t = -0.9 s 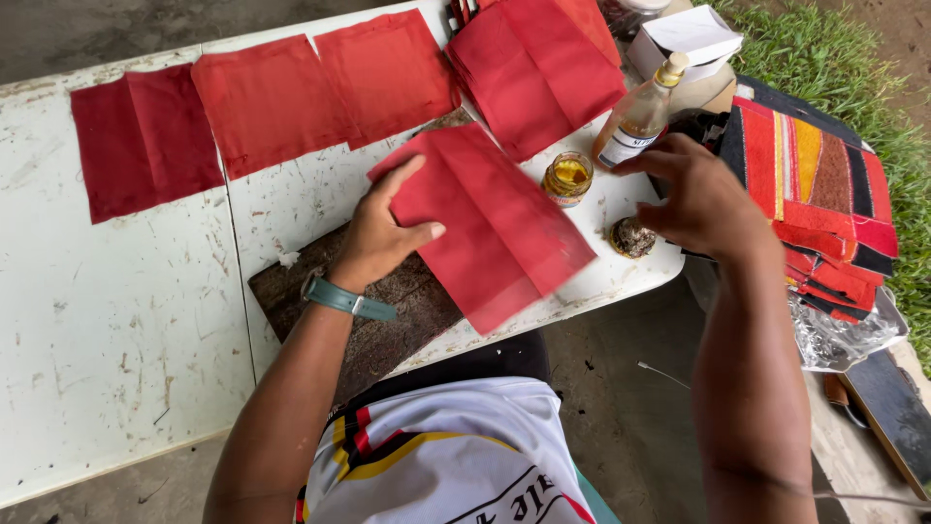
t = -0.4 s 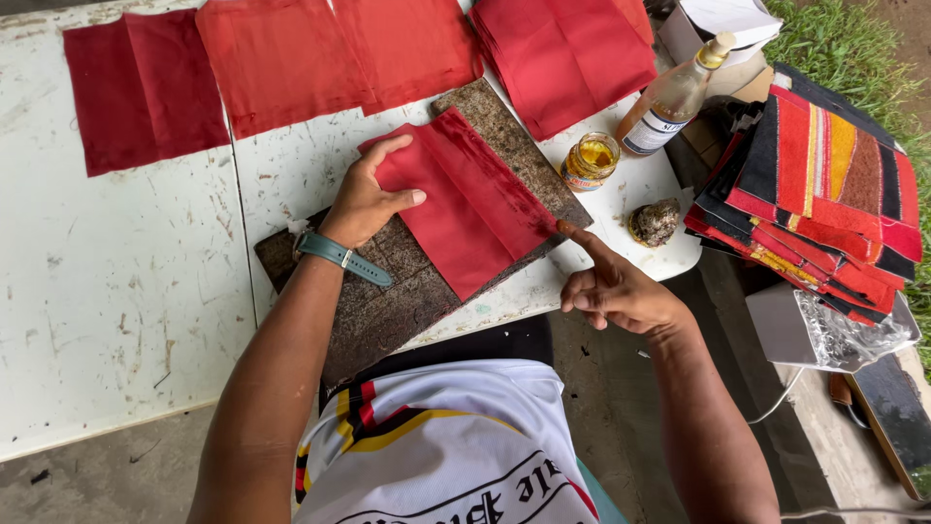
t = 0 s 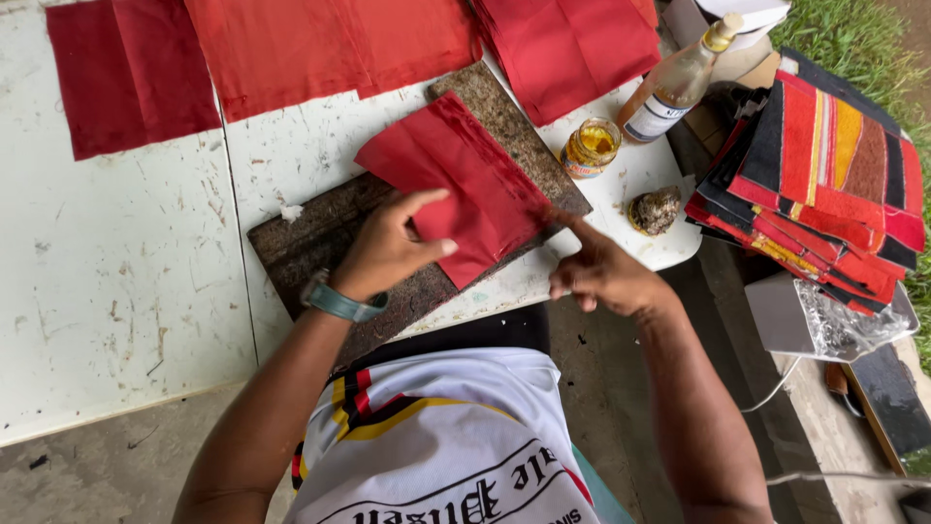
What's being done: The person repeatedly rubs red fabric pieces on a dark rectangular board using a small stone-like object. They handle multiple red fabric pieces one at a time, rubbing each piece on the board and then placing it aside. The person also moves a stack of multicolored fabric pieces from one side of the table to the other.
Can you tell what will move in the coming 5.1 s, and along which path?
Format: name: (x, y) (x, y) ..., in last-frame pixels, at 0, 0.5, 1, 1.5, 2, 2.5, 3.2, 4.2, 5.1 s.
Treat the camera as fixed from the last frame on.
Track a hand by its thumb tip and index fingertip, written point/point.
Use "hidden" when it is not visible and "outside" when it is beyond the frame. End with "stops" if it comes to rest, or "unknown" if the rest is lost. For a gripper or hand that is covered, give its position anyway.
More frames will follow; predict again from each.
red fabric piece: (460, 186) (458, 185) (460, 183) (459, 186) (461, 190) (459, 186) (460, 185) (460, 194) (534, 133)
left hand: (449, 244)/(438, 182) (452, 257)/(432, 188) (414, 178)/(380, 134) (405, 175)/(383, 138) (399, 175)/(381, 140) (405, 144)/(377, 106) (405, 141)/(378, 104) (449, 134)/(427, 64) (549, 101)/outside
right hand: (546, 300)/(530, 221) (534, 310)/(508, 223) (511, 313)/(487, 238) (621, 195)/(610, 129) (629, 182)/(595, 144) (586, 302)/(557, 211) (490, 333)/(461, 261) (583, 262)/(550, 212) (637, 183)/(604, 135)

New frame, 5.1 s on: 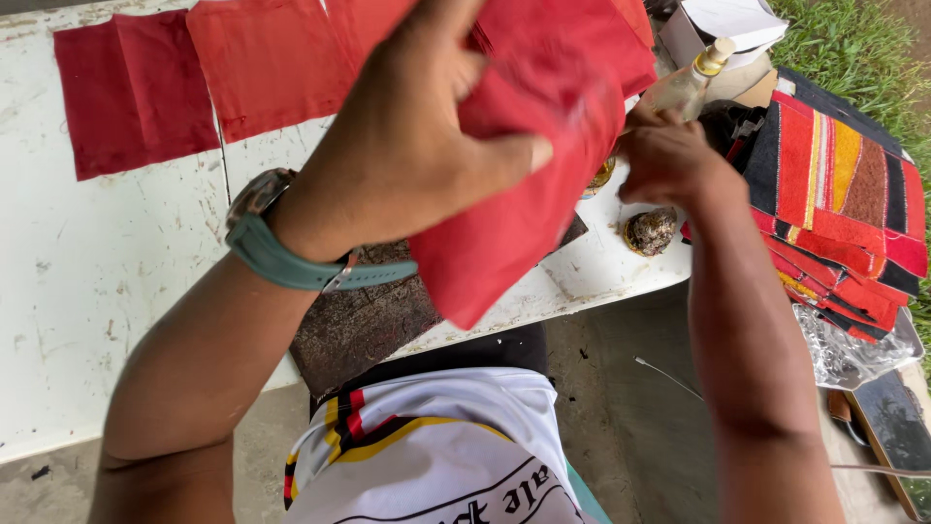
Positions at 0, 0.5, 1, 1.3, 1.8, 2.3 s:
red fabric piece: (516, 167) (458, 198) (457, 198) (431, 169) (442, 208) (456, 226)
left hand: (531, 136)/outside (394, 189)/(343, 159) (430, 227)/(388, 160) (392, 170)/(380, 123) (407, 251)/(397, 208) (419, 278)/(414, 231)
right hand: (635, 201)/(601, 153) (656, 211)/(671, 143) (495, 237)/(532, 158) (553, 149)/(585, 82) (542, 218)/(535, 175) (548, 262)/(549, 203)

